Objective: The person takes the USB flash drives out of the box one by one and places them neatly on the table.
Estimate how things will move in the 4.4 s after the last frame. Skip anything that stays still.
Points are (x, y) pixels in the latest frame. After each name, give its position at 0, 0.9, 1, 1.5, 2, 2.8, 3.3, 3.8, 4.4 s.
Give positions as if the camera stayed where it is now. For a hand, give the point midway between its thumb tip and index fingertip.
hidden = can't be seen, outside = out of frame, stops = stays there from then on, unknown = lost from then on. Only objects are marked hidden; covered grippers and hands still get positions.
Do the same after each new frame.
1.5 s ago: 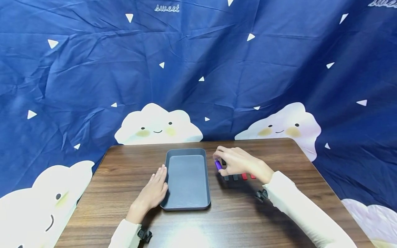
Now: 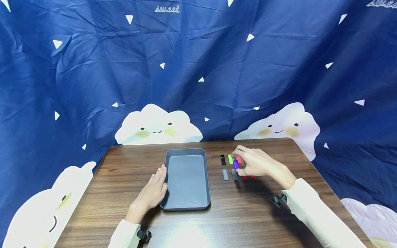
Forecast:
purple USB flash drive: (236, 164) (248, 164) (249, 164) (254, 164) (257, 166) (261, 168) (261, 170) stops
right hand: (239, 164) (250, 164) (251, 164) (256, 165) (260, 166) (263, 169) stops

